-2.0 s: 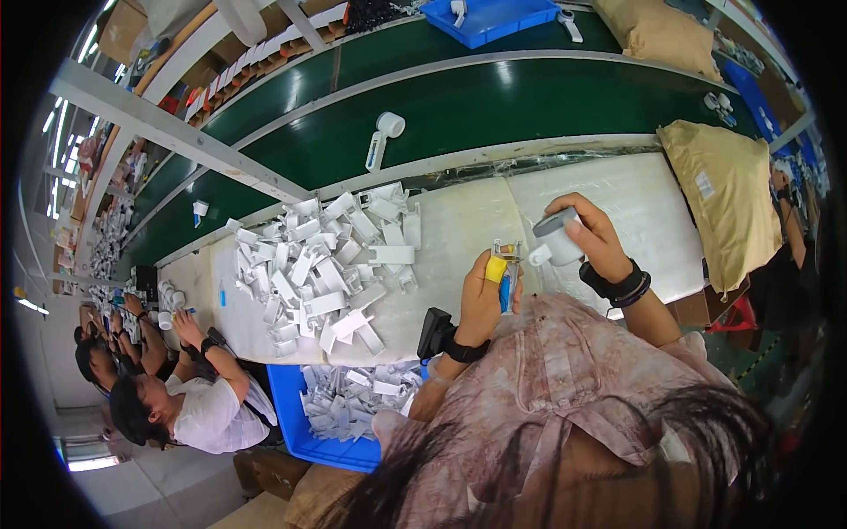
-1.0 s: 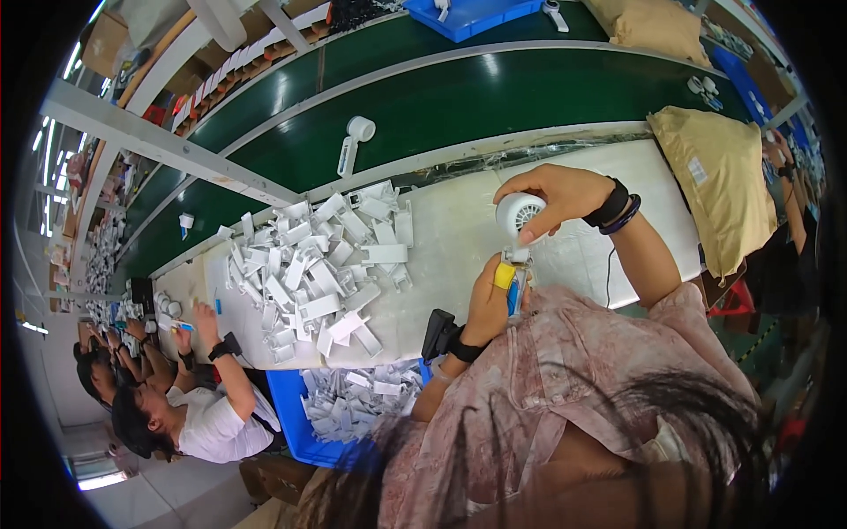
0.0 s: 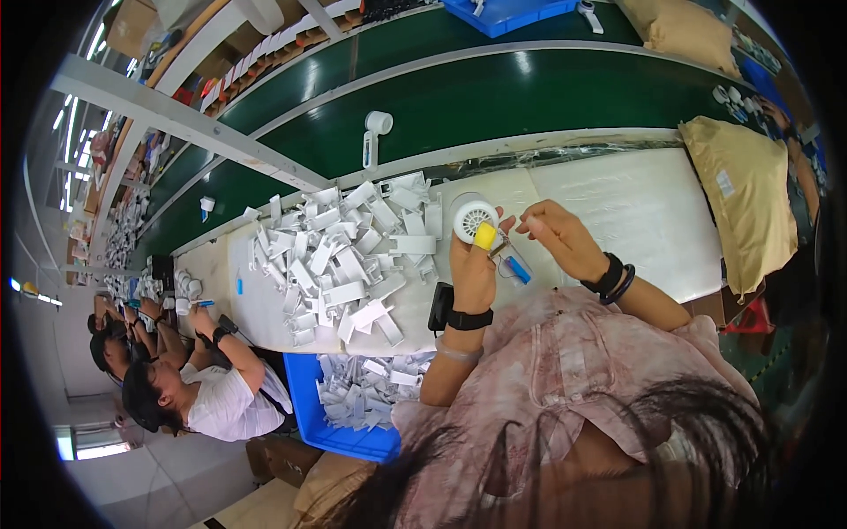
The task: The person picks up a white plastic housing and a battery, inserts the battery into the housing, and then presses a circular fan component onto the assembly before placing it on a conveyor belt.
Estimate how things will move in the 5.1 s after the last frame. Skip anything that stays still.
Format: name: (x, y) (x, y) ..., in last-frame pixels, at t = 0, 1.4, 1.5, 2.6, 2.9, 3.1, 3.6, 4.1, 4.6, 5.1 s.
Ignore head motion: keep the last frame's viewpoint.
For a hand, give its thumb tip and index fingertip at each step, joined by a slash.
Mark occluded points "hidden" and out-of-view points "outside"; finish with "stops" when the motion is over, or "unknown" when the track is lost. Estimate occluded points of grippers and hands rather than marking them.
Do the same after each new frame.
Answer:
white handheld fan with blue battery: (490, 235) (448, 248) (446, 248) (386, 286) (382, 294) (377, 296) (388, 284) (392, 283) (394, 276) (391, 283)
white plastic handle cover: hidden hidden hidden hidden (413, 225) (414, 251) (421, 282) (424, 282) (430, 278) (437, 281)
left hand: (482, 224)/(479, 206) (432, 245)/(436, 220) (427, 247)/(432, 222) (370, 283)/(366, 273) (367, 292)/(361, 282) (366, 293)/(360, 284) (379, 281)/(370, 272) (389, 279)/(374, 270) (402, 271)/(382, 263) (399, 278)/(379, 260)
right hand: (534, 226)/(522, 231) (499, 264)/(486, 231) (502, 257)/(489, 227) (421, 251)/(413, 243) (418, 256)/(415, 248) (430, 261)/(426, 241) (440, 295)/(421, 268) (441, 295)/(423, 268) (445, 290)/(425, 263) (449, 294)/(450, 291)

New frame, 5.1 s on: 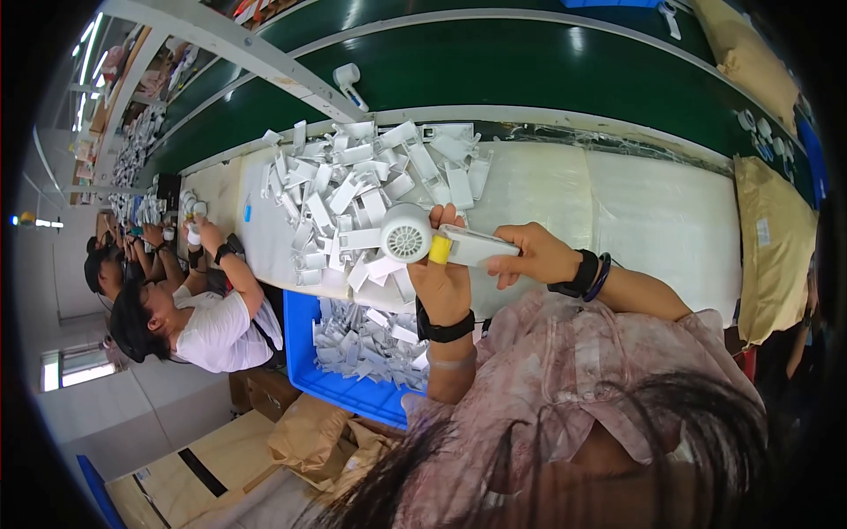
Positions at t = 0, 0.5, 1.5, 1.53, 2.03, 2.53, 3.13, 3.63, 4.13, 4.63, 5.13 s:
white handheld fan with blue battery: (429, 241) (421, 244) (491, 196) (493, 193) (527, 191) (528, 234) (524, 271) (529, 283) stops
white plastic handle cover: (479, 249) (473, 261) (528, 230) (530, 228) (560, 226) (562, 271) (554, 306) (554, 313) stops
left hand: (440, 237)/(420, 212) (417, 246)/(414, 215) (482, 195)/(487, 167) (483, 191)/(489, 167) (501, 199)/(523, 168) (506, 230)/(520, 191) (518, 281)/(520, 226) (537, 292)/(525, 239) (536, 296)/(527, 243) (527, 292)/(522, 246) (538, 298)/(530, 245)
right hand: (489, 266)/(489, 261) (504, 276)/(494, 265) (541, 252)/(542, 224) (544, 245)/(546, 214) (572, 212)/(568, 200) (574, 247)/(570, 240) (568, 287)/(566, 282) (568, 297)/(563, 284) (570, 299)/(568, 296) stops

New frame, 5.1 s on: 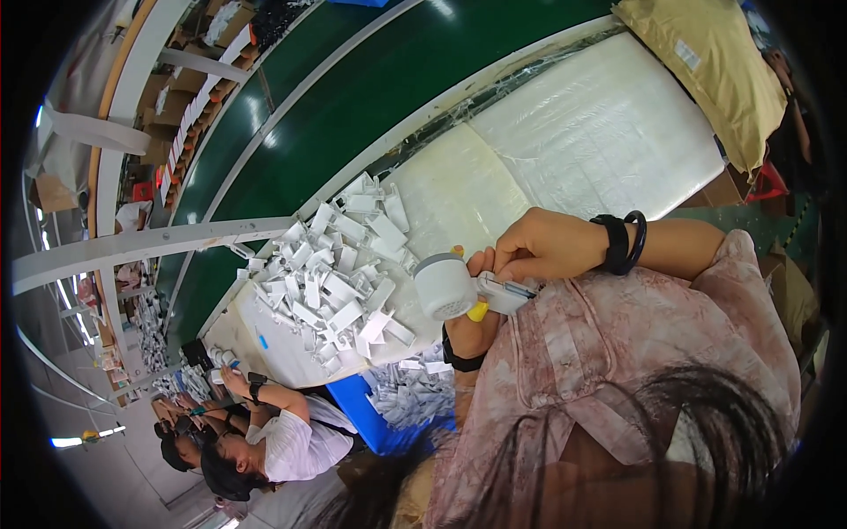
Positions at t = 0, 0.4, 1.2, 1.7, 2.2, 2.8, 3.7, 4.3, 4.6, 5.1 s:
white handheld fan with blue battery: (466, 288) (466, 288) (450, 301) (456, 302) (471, 301) (456, 293) (456, 300) (443, 307) (433, 320) (431, 325)
white plastic handle cover: (504, 299) (503, 297) (495, 303) (500, 304) (507, 302) (502, 300) (502, 303) (481, 297) (464, 297) (465, 298)
left hand: (476, 296)/(453, 250) (472, 294)/(455, 251) (466, 307)/(427, 265) (466, 305)/(443, 265) (493, 297)/(482, 268) (450, 293)/(438, 254) (467, 302)/(447, 263) (446, 304)/(423, 270) (425, 318)/(406, 278) (423, 326)/(400, 290)
right hand: (510, 281)/(506, 275) (501, 282)/(499, 275) (491, 286)/(491, 279) (498, 285)/(497, 281) (507, 284)/(480, 277) (500, 289)/(497, 271) (499, 286)/(497, 279) (489, 289)/(477, 279) (485, 301)/(465, 288) (485, 307)/(460, 294)

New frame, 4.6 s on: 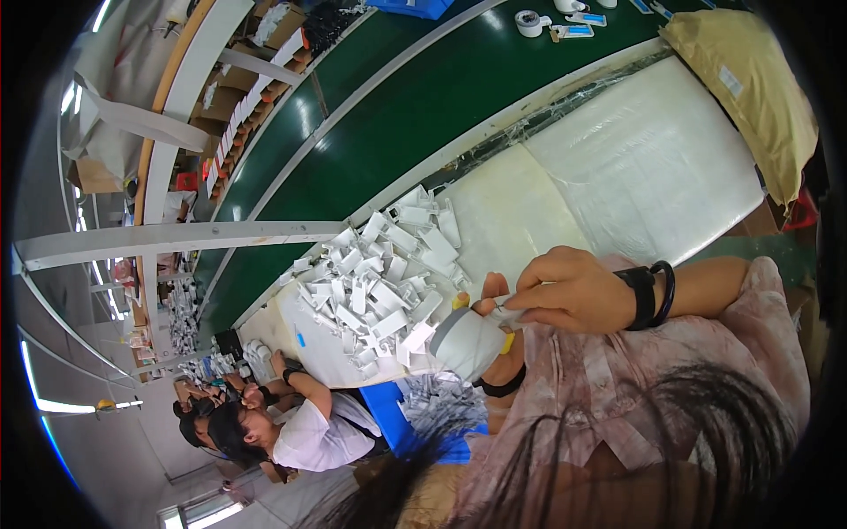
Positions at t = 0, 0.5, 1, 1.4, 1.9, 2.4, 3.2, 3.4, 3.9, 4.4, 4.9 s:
white handheld fan with blue battery: (482, 336) (480, 339) (480, 335) (480, 333) (473, 310) (475, 299) (468, 302) (467, 301) (467, 303) (475, 294) (473, 292)
white plastic handle cover: (513, 316) (514, 317) (510, 313) (507, 313) (513, 303) (517, 295) (534, 290) (536, 319) (542, 332) (541, 302) (524, 284)
left hand: (474, 333)/(459, 294) (471, 341)/(453, 305) (472, 340)/(458, 302) (479, 339)/(455, 298) (465, 308)/(455, 274) (474, 312)/(475, 269) (475, 303)/(475, 278) (476, 300)/(482, 277) (481, 304)/(485, 277) (482, 299)/(482, 270) (479, 297)/(471, 267)
right hand: (533, 322)/(516, 308) (532, 327)/(511, 313) (529, 323)/(513, 309) (526, 322)/(514, 309) (535, 319)/(501, 285) (549, 306)/(514, 273) (554, 301)/(526, 268) (560, 318)/(526, 299) (567, 335)/(530, 315) (564, 314)/(533, 285) (543, 301)/(525, 259)

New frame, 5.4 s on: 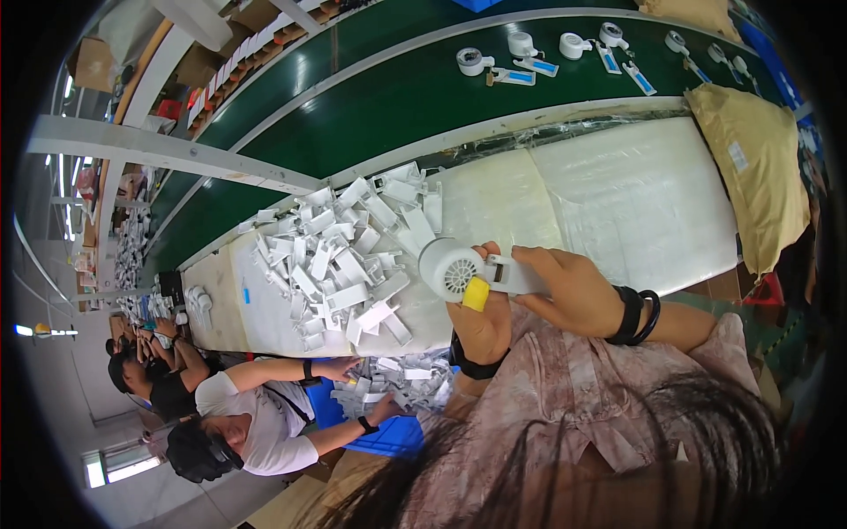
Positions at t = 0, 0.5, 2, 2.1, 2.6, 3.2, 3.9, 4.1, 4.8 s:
white handheld fan with blue battery: (472, 271) (480, 267) (456, 153) (448, 148) (370, 122) (353, 119) stops
white plastic handle cover: (517, 276) (520, 275) (483, 184) (474, 176) (385, 150) (358, 135) stops
white handheld fan with blue battery: (490, 69) (490, 69) (490, 69) (490, 69) (490, 69) (442, 47) (517, 161) (550, 202) (589, 291)
left hand: (479, 283)/(461, 252) (491, 277)/(471, 246) (462, 168)/(447, 153) (450, 161)/(435, 147) (372, 138)/(341, 131) (459, 140)/(460, 134) (499, 244)/(507, 228) (496, 245)/(500, 214) (525, 250)/(527, 219)
right hand: (527, 299)/(520, 253) (525, 300)/(518, 255) (556, 241)/(551, 247) (560, 240)/(555, 245) (522, 156)/(519, 147) (474, 129)/(469, 102) (542, 231)/(540, 236) (546, 245)/(540, 249) (558, 251)/(560, 242)

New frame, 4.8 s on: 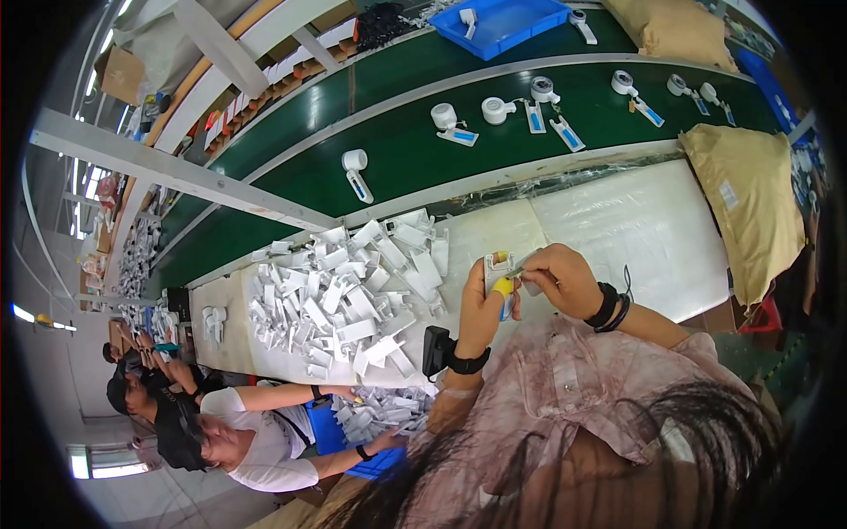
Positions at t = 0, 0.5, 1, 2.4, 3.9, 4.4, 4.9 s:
white handheld fan with blue battery: (504, 275) (523, 287) (528, 292) (539, 294) (503, 285) (347, 178) (311, 196)
white handheld fan with blue battery: (450, 126) (450, 126) (450, 126) (450, 126) (450, 126) (450, 126) (388, 136)
left hand: (501, 280)/(503, 255) (521, 304)/(524, 274) (527, 306)/(528, 279) (541, 303)/(542, 298) (487, 276)/(494, 265) (359, 174)/(341, 170) (400, 157)/(379, 160)
right hand: (528, 279)/(528, 270) (539, 294)/(539, 289) (544, 296)/(543, 291) (550, 304)/(552, 299) (520, 284)/(519, 270) (498, 253)/(493, 247) (502, 263)/(498, 259)

